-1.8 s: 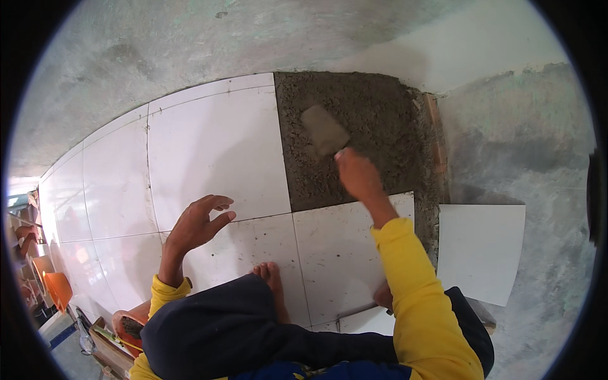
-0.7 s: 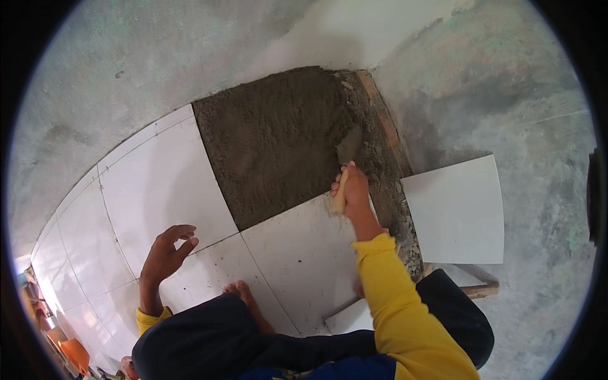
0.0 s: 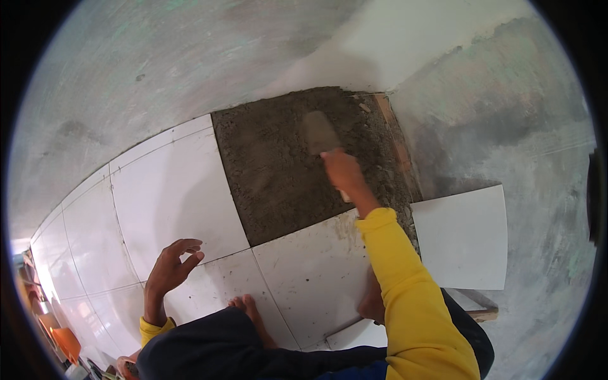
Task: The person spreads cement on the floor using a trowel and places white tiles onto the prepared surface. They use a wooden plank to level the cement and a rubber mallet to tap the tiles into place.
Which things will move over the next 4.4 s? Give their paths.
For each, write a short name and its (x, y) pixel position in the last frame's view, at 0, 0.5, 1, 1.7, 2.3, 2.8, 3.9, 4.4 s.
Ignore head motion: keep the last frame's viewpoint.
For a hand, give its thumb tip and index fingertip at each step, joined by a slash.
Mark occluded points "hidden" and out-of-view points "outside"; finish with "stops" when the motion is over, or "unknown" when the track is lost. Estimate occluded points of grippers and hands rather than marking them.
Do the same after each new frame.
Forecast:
metal trowel with wooden handle: (327, 149) (312, 104) (345, 101) (326, 104) (276, 129) (328, 122) (387, 214) (387, 214)
long wooden plank: (480, 314) (480, 314) (480, 314) (480, 314) (480, 314) (480, 314) (480, 314) (472, 297)
left hand: (201, 256)/(199, 246) (195, 256)/(191, 247) (195, 258)/(192, 249) (193, 261)/(190, 251) (191, 260)/(187, 251) (195, 259)/(192, 250) (187, 242)/(189, 233) (222, 205)/(223, 195)
right hand: (321, 161)/(331, 154) (326, 120)/(323, 105) (353, 120)/(354, 106) (328, 124)/(332, 111) (281, 131)/(289, 139) (335, 118)/(336, 129) (443, 277)/(444, 285) (388, 277)/(402, 269)

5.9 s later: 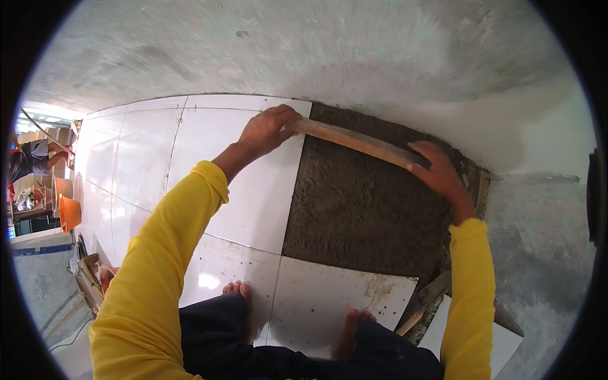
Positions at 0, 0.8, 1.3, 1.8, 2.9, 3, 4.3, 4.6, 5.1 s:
long wooden plank: (355, 142) (370, 119) (371, 117) (374, 136) (366, 172) (367, 164) (375, 151) (368, 229) (365, 227)
left hand: (295, 133)/(299, 116) (290, 108)/(291, 93) (286, 110)/(287, 95) (290, 125)/(291, 109) (278, 157)/(279, 141) (281, 149)/(283, 134) (284, 138)/(286, 122) (269, 199)/(272, 185) (287, 210)/(292, 192)
right hand: (410, 170)/(413, 146) (444, 154)/(448, 140) (443, 153)/(447, 141) (450, 165)/(456, 151) (440, 197)/(445, 183) (441, 191)/(446, 177) (441, 176)/(446, 165) (428, 239)/(433, 227) (416, 303)/(425, 307)

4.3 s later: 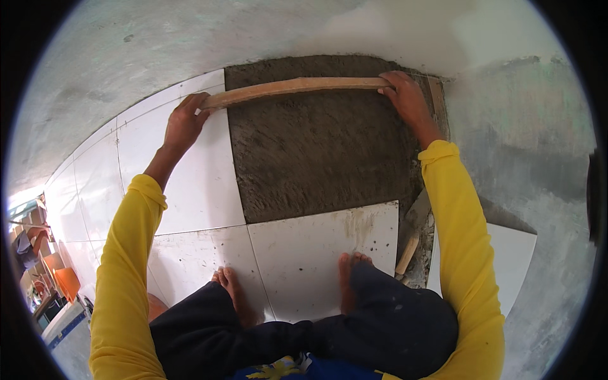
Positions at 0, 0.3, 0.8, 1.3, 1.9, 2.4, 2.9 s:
metal trowel with wooden handle: (416, 229) (416, 229) (418, 221) (406, 216) (336, 136) (313, 117) (270, 126)
long wooden plank: (296, 85) (307, 158) (314, 161) (246, 101) (170, 125) (169, 139) (154, 129)
left hand: (209, 112)/(207, 96) (215, 175)/(213, 160) (233, 177)/(231, 157) (158, 174)/(156, 162) (129, 231)/(131, 220) (136, 240)/(139, 231) (128, 239)/(133, 227)
right hand: (383, 90)/(384, 78) (393, 157)/(393, 144) (410, 229)/(421, 231) (401, 229)/(412, 220) (342, 150)/(350, 139) (323, 132)/(335, 125) (270, 122)/(273, 132)

